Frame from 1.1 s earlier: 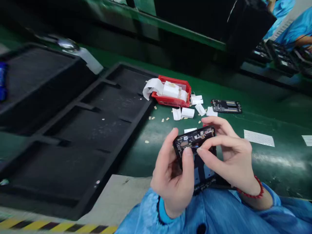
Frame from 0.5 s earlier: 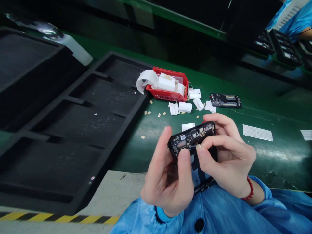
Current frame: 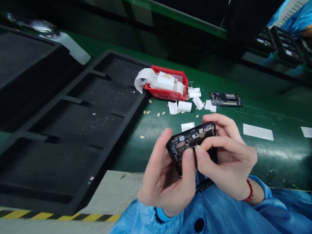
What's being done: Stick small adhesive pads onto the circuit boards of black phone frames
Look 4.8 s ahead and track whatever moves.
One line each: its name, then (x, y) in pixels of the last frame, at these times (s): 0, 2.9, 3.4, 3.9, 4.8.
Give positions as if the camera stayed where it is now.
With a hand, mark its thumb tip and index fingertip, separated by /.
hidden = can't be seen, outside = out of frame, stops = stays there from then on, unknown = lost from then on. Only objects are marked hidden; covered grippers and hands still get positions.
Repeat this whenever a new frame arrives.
black phone frame: (194, 158) (281, 95) stops
black phone frame: (226, 99) (195, 112) (188, 117) (187, 119) (174, 163)
right hand: (194, 147)/(198, 157) (195, 123)/(194, 101) (182, 122)/(180, 121) (182, 121)/(180, 119) (154, 63)/(158, 66)

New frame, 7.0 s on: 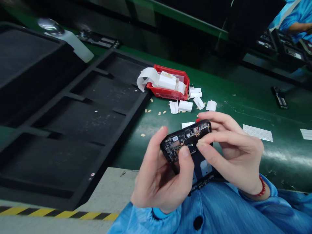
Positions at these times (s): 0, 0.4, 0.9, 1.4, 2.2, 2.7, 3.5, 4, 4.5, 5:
black phone frame: (191, 157) (192, 158) (193, 162) (138, 164) (183, 156) (179, 158) (179, 155) (180, 153) (179, 154) (176, 150)
small white sheet of adhesive pads: (188, 125) (188, 125) (188, 125) (188, 125) (201, 152) (196, 149) (191, 145) (190, 143) (189, 143) (186, 138)
left hand: (183, 144)/(166, 124) (183, 144)/(165, 122) (179, 139)/(166, 119) (129, 151)/(122, 147) (184, 145)/(189, 143) (181, 144)/(184, 145) (182, 138)/(183, 140) (182, 135)/(183, 137) (181, 134)/(182, 136) (177, 131)/(180, 132)
right hand: (197, 145)/(198, 151) (194, 145)/(200, 144) (192, 140)/(201, 139) (195, 124)/(194, 119) (194, 140)/(195, 136) (201, 137)/(200, 139) (201, 133)/(201, 136) (204, 130)/(198, 135) (195, 126)/(195, 129) (203, 127)/(204, 133)

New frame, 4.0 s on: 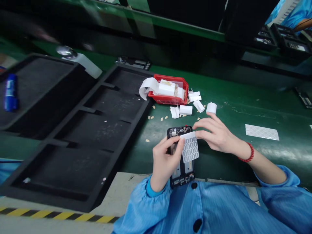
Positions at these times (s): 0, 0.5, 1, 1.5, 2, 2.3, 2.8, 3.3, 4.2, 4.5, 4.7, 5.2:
black phone frame: (181, 157) (178, 159) (176, 154) (155, 189) (170, 190) (176, 185) (186, 167) (182, 149) (182, 150) (182, 149) (175, 147) (173, 150)
left hand: (182, 139)/(183, 141) (182, 139)/(183, 140) (178, 136)/(181, 136) (169, 149)/(177, 138) (176, 153)/(178, 135) (182, 154)/(167, 124) (179, 137)/(188, 139) (181, 156)/(195, 135) (180, 151)/(188, 121) (178, 149)/(188, 124) (174, 148)/(183, 126) (171, 154)/(180, 131)
right hand: (203, 133)/(197, 139) (194, 130)/(195, 133) (202, 130)/(202, 136) (164, 129)/(166, 136) (166, 134)/(167, 138) (170, 130)/(176, 135) (179, 148)/(182, 157) (187, 152)/(196, 160) (187, 155)/(196, 165) (185, 150)/(195, 157) (189, 150)/(190, 154) (181, 157)/(179, 161)

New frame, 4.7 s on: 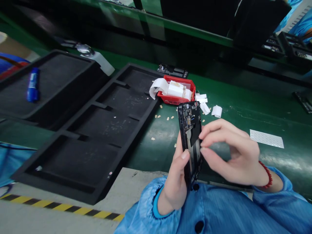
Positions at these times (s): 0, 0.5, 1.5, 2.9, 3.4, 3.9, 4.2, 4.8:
black phone frame: (191, 144) (188, 145) (191, 143) hidden hidden (266, 96) stops
black phone frame: (173, 71) (173, 71) (173, 71) (173, 71) (195, 109) (208, 144) (227, 144) hidden
left hand: (184, 146)/(192, 126) (181, 152)/(190, 130) (179, 142)/(193, 130) (191, 116)/(198, 119) (216, 128)/(197, 101) (199, 133)/(178, 116) (206, 134)/(189, 126) unknown
right hand: (200, 149)/(201, 153) (192, 155)/(190, 159) (203, 146)/(192, 142) unknown

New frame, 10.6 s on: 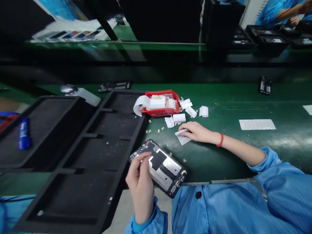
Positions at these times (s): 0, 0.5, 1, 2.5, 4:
black phone frame: (159, 168) (199, 153) (204, 154) (212, 154) (201, 158)
small white sheet of adhesive pads: (183, 136) (213, 144) (217, 148) (225, 151) (208, 151)
left hand: (147, 157)/(147, 152) (206, 144)/(206, 140) (207, 143)/(209, 144) (213, 145)/(217, 145) (203, 142)/(204, 144)
right hand: (182, 136)/(180, 134) (210, 145)/(207, 141) (214, 141)/(215, 145) (224, 137)/(222, 143) (212, 137)/(211, 139)

